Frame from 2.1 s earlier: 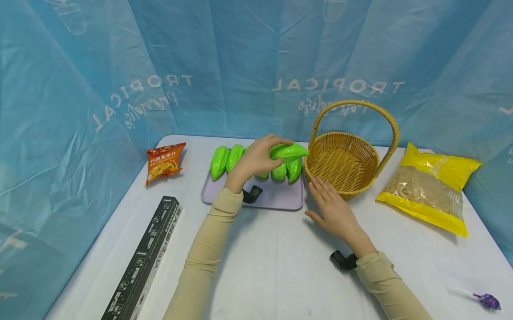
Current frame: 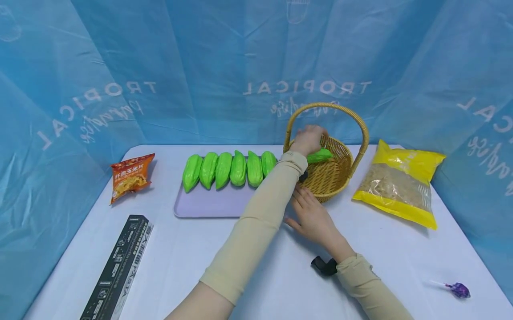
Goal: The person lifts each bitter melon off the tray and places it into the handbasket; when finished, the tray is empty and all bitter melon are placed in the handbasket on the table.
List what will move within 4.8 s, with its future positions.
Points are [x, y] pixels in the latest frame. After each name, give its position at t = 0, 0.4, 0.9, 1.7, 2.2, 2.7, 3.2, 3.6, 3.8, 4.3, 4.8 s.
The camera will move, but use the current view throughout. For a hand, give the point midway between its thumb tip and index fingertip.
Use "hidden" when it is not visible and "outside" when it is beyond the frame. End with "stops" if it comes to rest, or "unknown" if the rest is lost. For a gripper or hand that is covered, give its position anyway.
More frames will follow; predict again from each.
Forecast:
green bitter melon: [317, 156] [309, 164] stops
green bitter melon: [192, 172] [192, 172] [192, 172] [192, 172] [192, 172] [192, 172] [192, 172] [191, 170] [191, 169] [190, 168] [190, 157]
left hand: [317, 141] [318, 141] [311, 138] [257, 133] [217, 138] [188, 146] [185, 158] [185, 161] [187, 162] [183, 162] [186, 150]

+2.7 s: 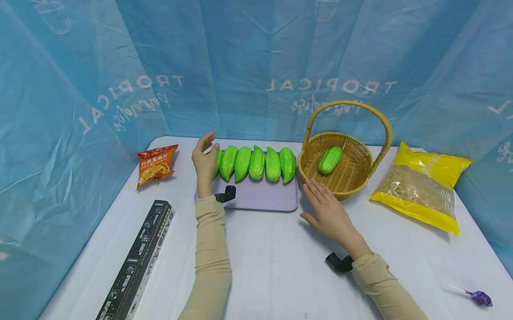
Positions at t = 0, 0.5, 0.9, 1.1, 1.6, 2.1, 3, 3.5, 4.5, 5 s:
green bitter melon: [218, 161] [218, 161] [214, 161] [214, 161] [213, 159] [214, 149] [270, 145] [302, 143] [341, 147] [352, 167]
left hand: [211, 139] [207, 151] [207, 154] [208, 155] [205, 155] [208, 143] [264, 137] [294, 136] [334, 137] [334, 143]

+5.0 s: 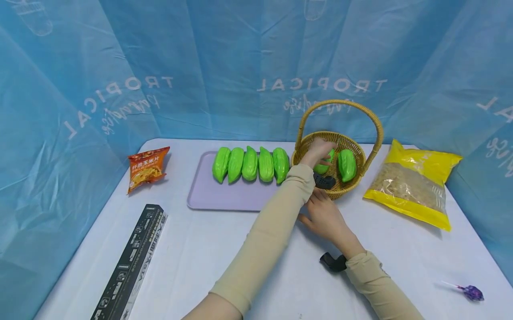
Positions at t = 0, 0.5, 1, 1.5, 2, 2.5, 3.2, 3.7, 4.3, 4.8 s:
left hand: [326, 142] [329, 127] [322, 116] [282, 116] [239, 125] [211, 141] [212, 152] [214, 155] [213, 155] [214, 149]

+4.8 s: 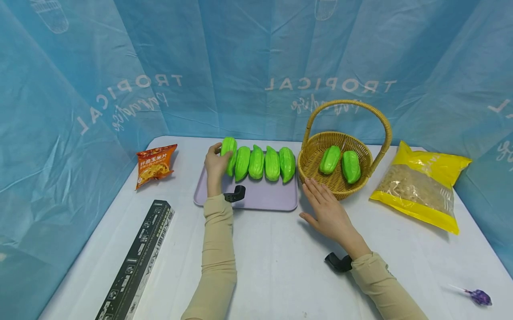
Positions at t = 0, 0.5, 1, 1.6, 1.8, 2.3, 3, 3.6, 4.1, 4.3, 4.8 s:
green bitter melon: [229, 156] [237, 147] [279, 144] [311, 146] [317, 142] [319, 147] [320, 156] [313, 164] stops
left hand: [221, 147] [226, 140] [263, 137] [298, 135] [304, 132] [308, 134] [314, 143] [317, 136] [306, 124] [291, 124] [249, 131]

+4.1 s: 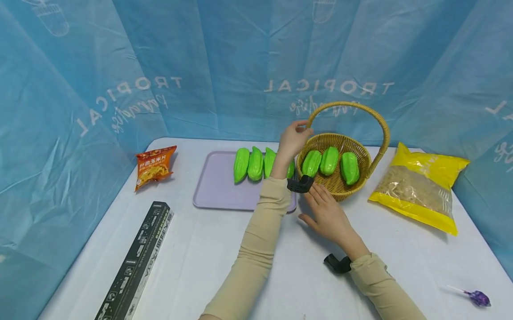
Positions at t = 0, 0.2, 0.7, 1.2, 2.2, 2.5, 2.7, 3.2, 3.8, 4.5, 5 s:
green bitter melon: [241, 165] [241, 165] [241, 165] [241, 165] [242, 164] [241, 165] [238, 164] [238, 153] [251, 145] [296, 144] [324, 146]
left hand: [304, 126] [289, 125] [248, 132] [228, 147] [235, 155] [234, 156] [230, 154] [226, 144] [240, 135] [286, 131] [317, 132]

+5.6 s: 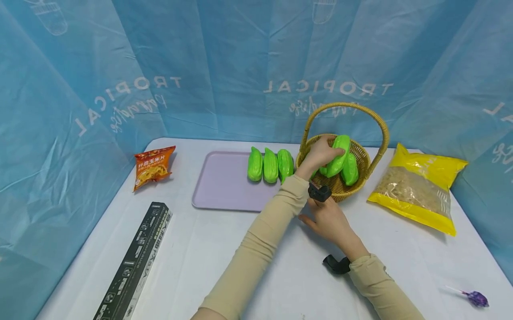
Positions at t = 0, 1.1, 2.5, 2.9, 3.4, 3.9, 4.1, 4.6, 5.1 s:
green bitter melon: [337, 156] [334, 177] stops
green bitter melon: [255, 164] [255, 164] [255, 164] [255, 164] [255, 164] [256, 165] [256, 165] [252, 159] [255, 141]
left hand: [333, 143] [317, 132] [243, 149] [244, 152] [248, 154] [249, 156] [249, 157] [245, 152] [247, 133]

